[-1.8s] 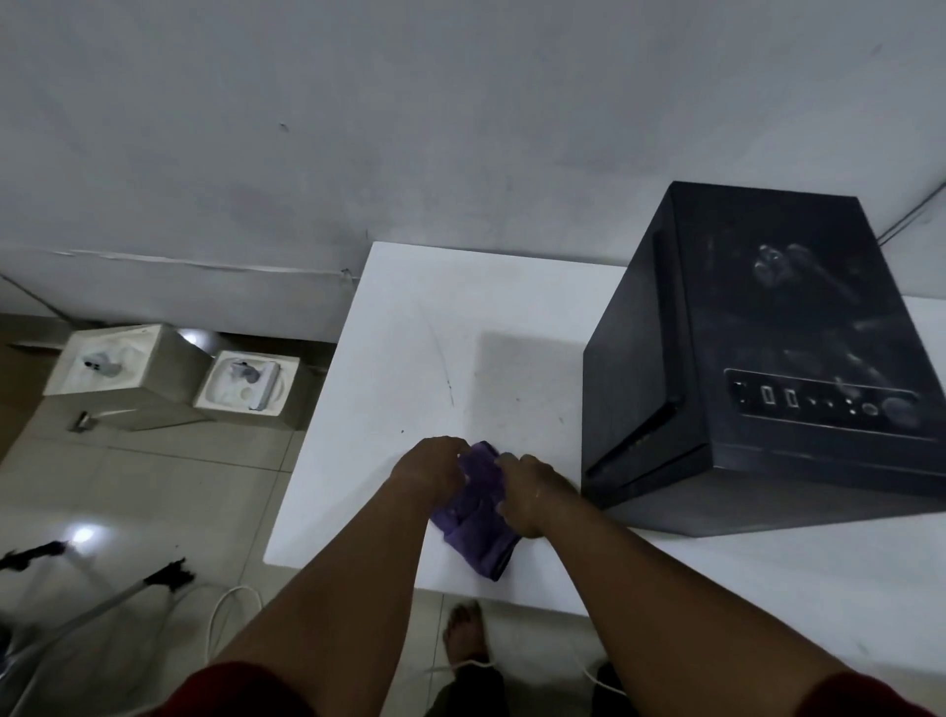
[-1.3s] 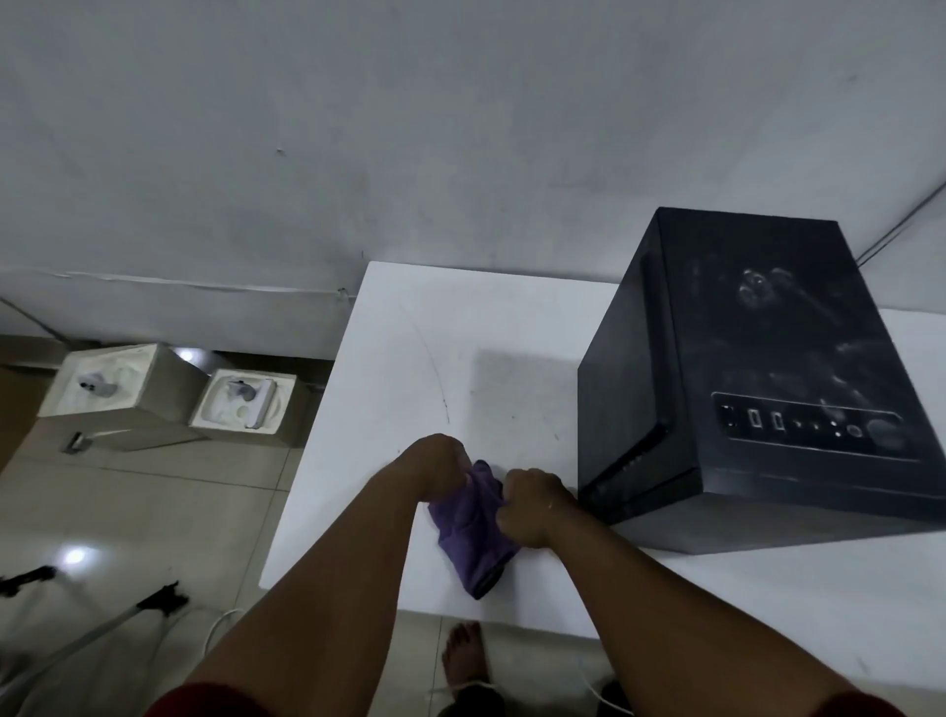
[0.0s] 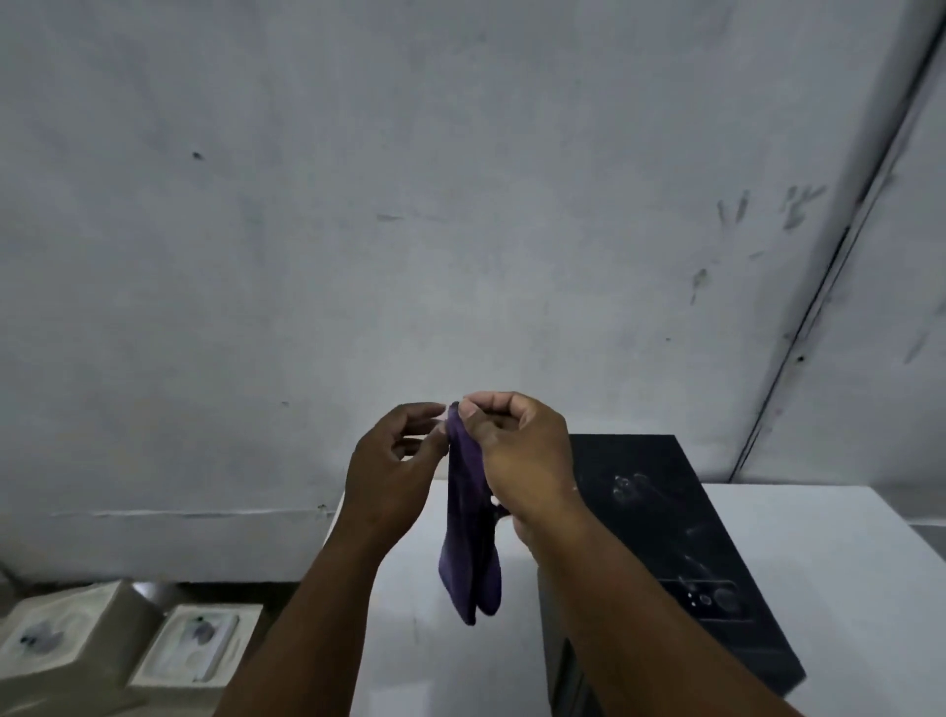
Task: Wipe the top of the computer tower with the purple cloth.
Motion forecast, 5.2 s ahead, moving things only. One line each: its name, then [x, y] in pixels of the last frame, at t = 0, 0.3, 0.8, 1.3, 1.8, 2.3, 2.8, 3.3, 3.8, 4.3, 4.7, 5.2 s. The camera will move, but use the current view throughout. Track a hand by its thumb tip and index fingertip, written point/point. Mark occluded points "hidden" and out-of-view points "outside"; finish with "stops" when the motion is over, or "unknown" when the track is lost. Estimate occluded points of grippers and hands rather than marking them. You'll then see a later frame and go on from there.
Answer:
purple cloth: [469, 525] [505, 512] [544, 515] [560, 530] [561, 533] [558, 559] [585, 583] [586, 567] [588, 630] [570, 570] [561, 528] [588, 649]
left hand: [443, 422]/[447, 410] [495, 427]/[491, 400] [530, 423]/[547, 404] [580, 452]/[597, 444] [581, 445]/[596, 443] [575, 438]/[587, 434] [598, 485]/[612, 479] [609, 497]/[620, 489] [606, 492]/[616, 483] [596, 467]/[606, 461] [583, 438]/[589, 432] [611, 521]/[627, 509]
right hand: [465, 401]/[465, 400] [510, 403]/[491, 386] [649, 446]/[654, 431] [644, 436]/[639, 421] [640, 433]/[634, 418] [638, 433]/[633, 424] [637, 432]/[632, 427] [641, 433]/[637, 432] [644, 433]/[639, 429] [648, 437]/[644, 433] stops

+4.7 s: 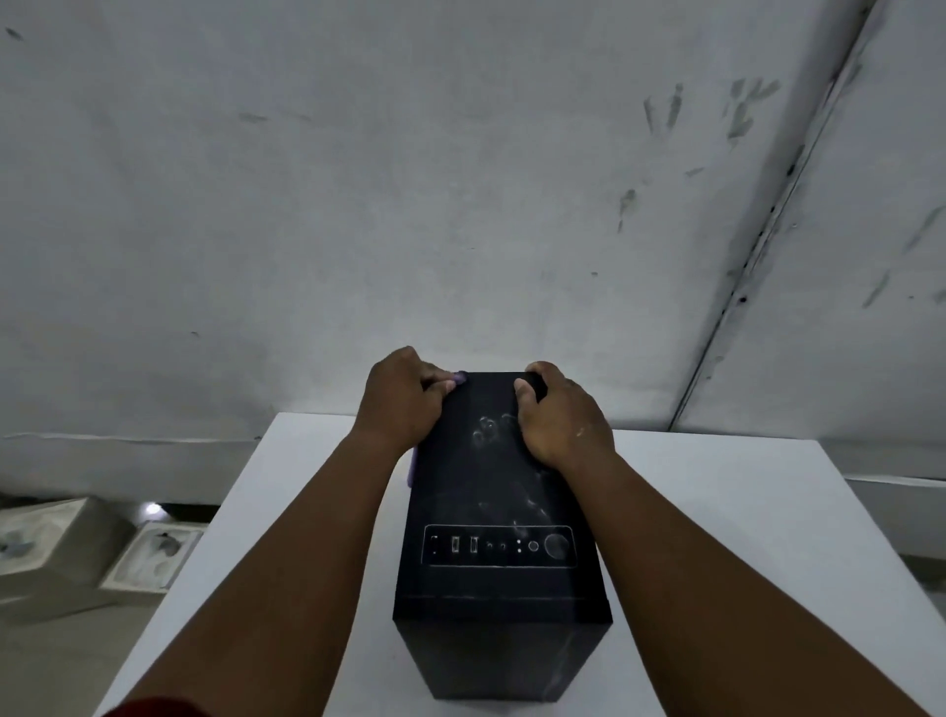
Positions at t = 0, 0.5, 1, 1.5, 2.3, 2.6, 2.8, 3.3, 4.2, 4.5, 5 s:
purple cloth: [412, 470] [380, 595] [395, 598] [388, 662] [391, 671] [399, 679] [399, 677] [396, 701] [394, 682] [393, 649] [391, 612]
left hand: [448, 377]/[460, 370] [441, 466]/[457, 454] [440, 522]/[458, 516] [438, 562]/[457, 554] [436, 531]/[459, 526] [443, 581]/[465, 574] [453, 555]/[471, 544] [458, 600]/[479, 588] [462, 537]/[477, 525] [475, 532]/[492, 521] [474, 517]/[490, 507]
right hand: [523, 378]/[528, 371] [524, 377]/[532, 372] [528, 380]/[543, 364] [528, 385]/[548, 362] [500, 411]/[551, 369] [501, 411]/[552, 369] [500, 413]/[551, 369] [500, 411]/[551, 369] [501, 412]/[552, 369] [500, 412]/[551, 369] [504, 403]/[545, 376]

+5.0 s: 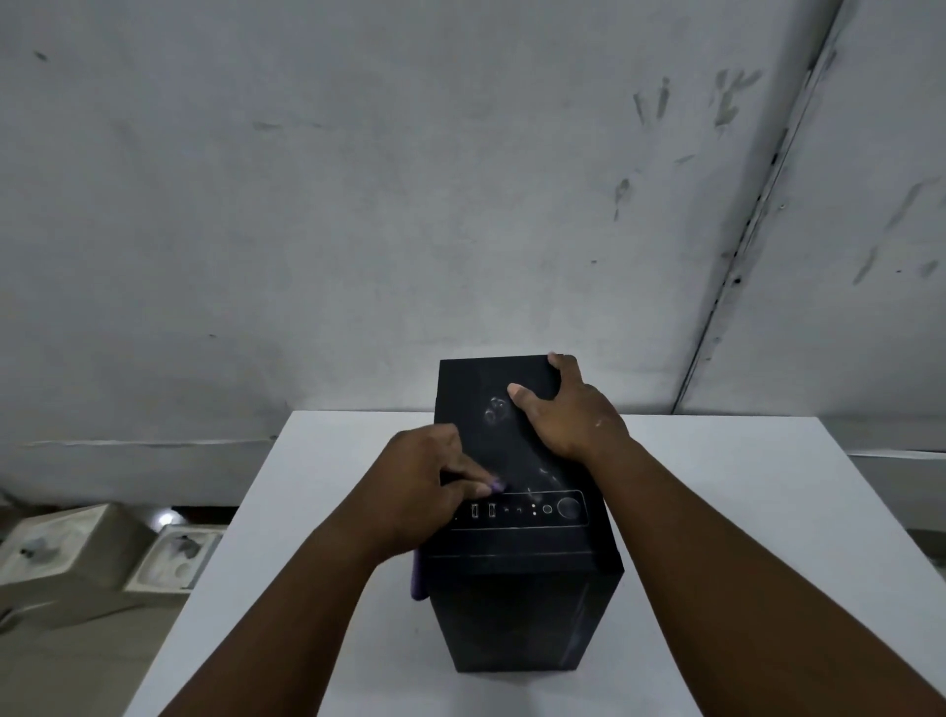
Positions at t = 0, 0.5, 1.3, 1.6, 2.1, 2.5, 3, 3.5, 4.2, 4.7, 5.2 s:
purple cloth: [420, 569] [418, 539] [419, 484] [418, 446] [425, 431] [490, 390] [493, 385] [493, 375] [503, 389] [494, 378] [504, 418]
left hand: [491, 483]/[506, 473] [493, 442]/[504, 433] [483, 391]/[493, 384] [477, 368]/[485, 361] [471, 354]/[476, 352] [481, 386]/[492, 378] [483, 383]/[494, 376] [485, 373]/[495, 366] [495, 388]/[507, 381] [490, 376]/[497, 370] [501, 415]/[508, 409]
right hand: [514, 382]/[551, 357] [526, 364]/[545, 348] [530, 349]/[548, 359] stops

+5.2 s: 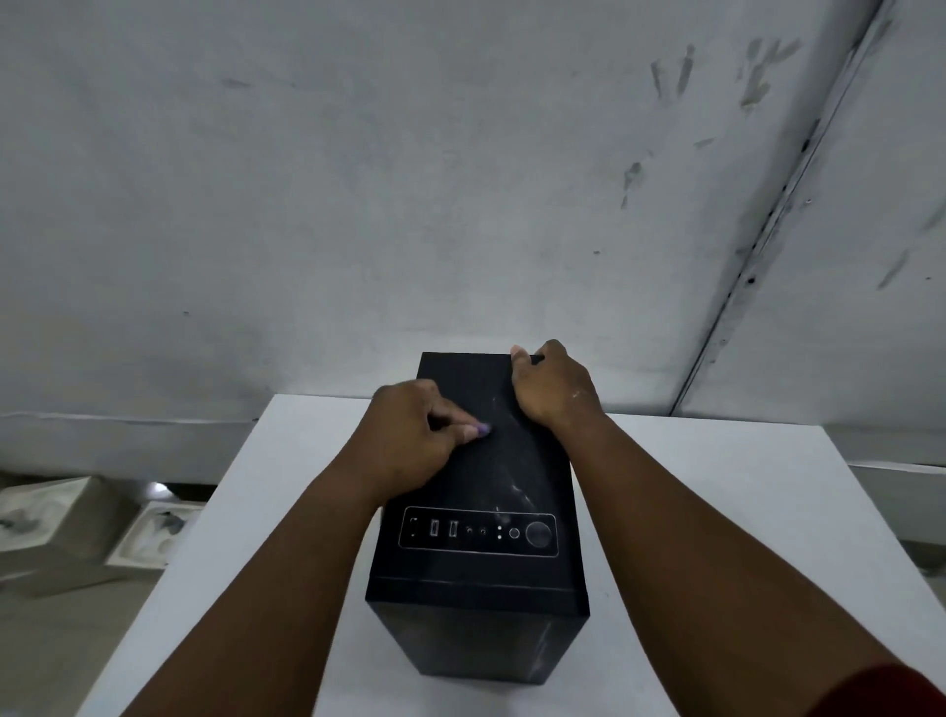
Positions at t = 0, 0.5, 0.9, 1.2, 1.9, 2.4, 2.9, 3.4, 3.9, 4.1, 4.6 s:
purple cloth: [483, 429] [485, 493] [365, 600] [364, 618] [370, 645] [370, 653] [368, 653] [367, 639] [373, 539] [387, 472] [447, 333]
left hand: [480, 426]/[489, 418] [479, 485]/[490, 478] [480, 483]/[494, 476] [482, 500]/[497, 490] [478, 525]/[493, 516] [447, 562]/[465, 558] [435, 542]/[455, 537] [468, 509]/[485, 498] [435, 413]/[448, 409] [436, 357]/[450, 352] [486, 232]/[503, 217]
right hand: [519, 345]/[535, 362] [516, 356]/[541, 356] [517, 388]/[543, 355] [520, 394]/[543, 360] [522, 393]/[544, 362] [521, 393]/[543, 363] [522, 392]/[544, 362] [522, 391]/[544, 362] [520, 391]/[544, 361] [518, 392]/[542, 363] [489, 269]/[503, 254]

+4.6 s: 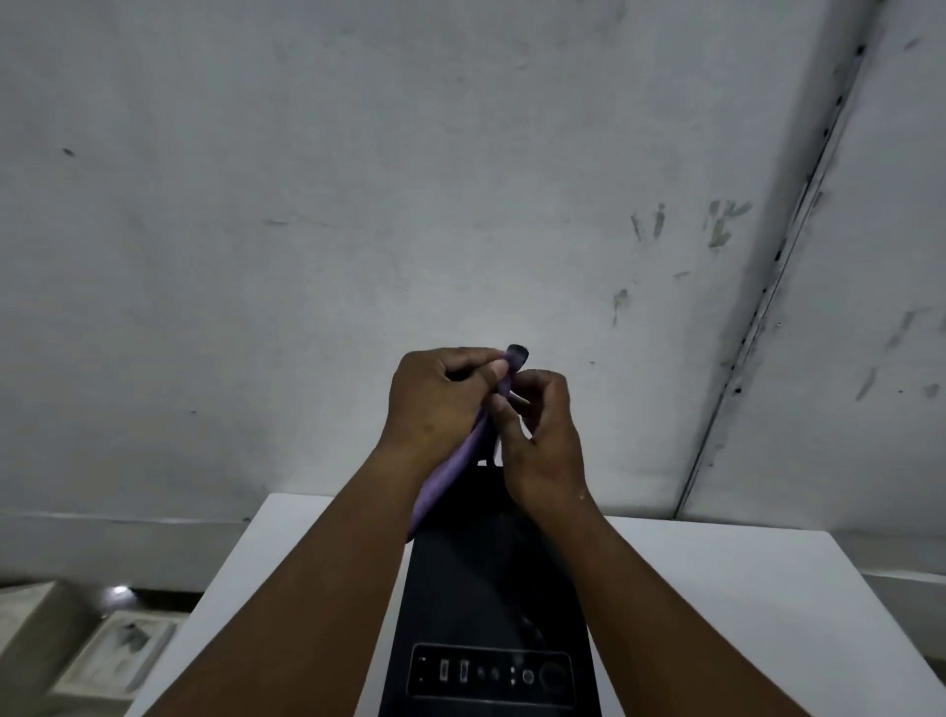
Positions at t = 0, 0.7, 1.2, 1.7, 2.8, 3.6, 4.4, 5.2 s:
purple cloth: [460, 458] [601, 443] [518, 495] [522, 498] [601, 626] [537, 495] [621, 660] [638, 615]
left hand: [497, 367]/[513, 358] [491, 386]/[507, 358] [461, 493]/[446, 455] [454, 490]/[440, 454] [448, 481]/[437, 453] stops
right hand: [498, 396]/[511, 384] [588, 304]/[587, 303] [520, 489]/[517, 498] [538, 493]/[521, 494] [549, 485]/[529, 486] [545, 490]/[532, 492] [555, 479]/[538, 478] [535, 523]/[516, 517]

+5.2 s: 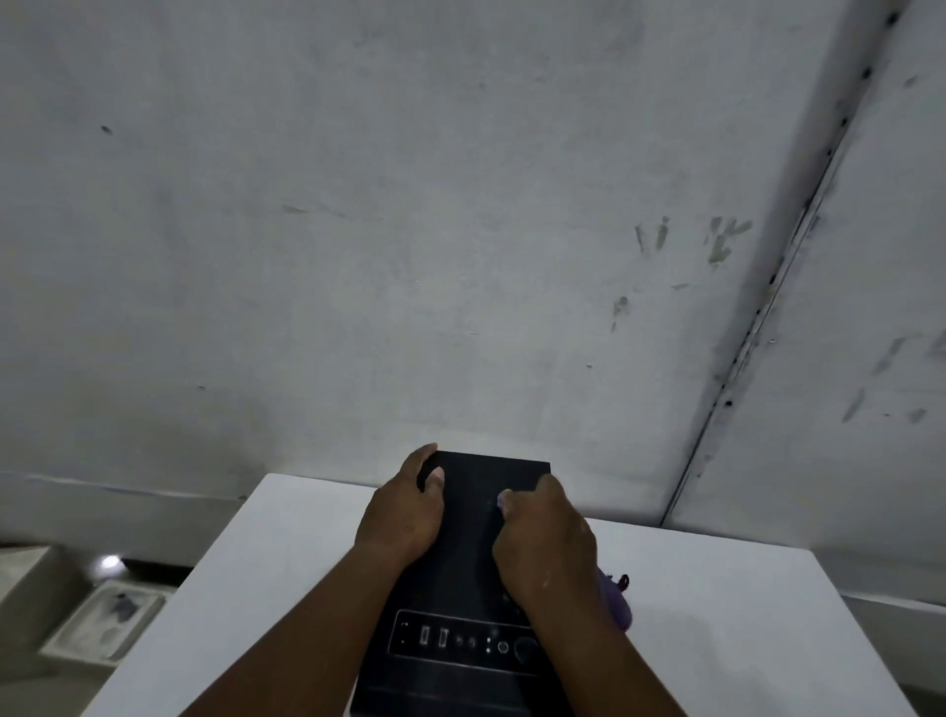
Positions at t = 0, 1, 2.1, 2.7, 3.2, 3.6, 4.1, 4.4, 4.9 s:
purple cloth: [612, 600] [572, 647] [577, 656] [575, 644] [573, 647] [571, 643] [577, 661] stops
right hand: [521, 508]/[504, 503] [518, 470]/[505, 464] [520, 466]/[504, 464] [533, 465]/[523, 473] [535, 475]/[517, 477] [536, 470]/[519, 473] [537, 477]/[519, 476] stops

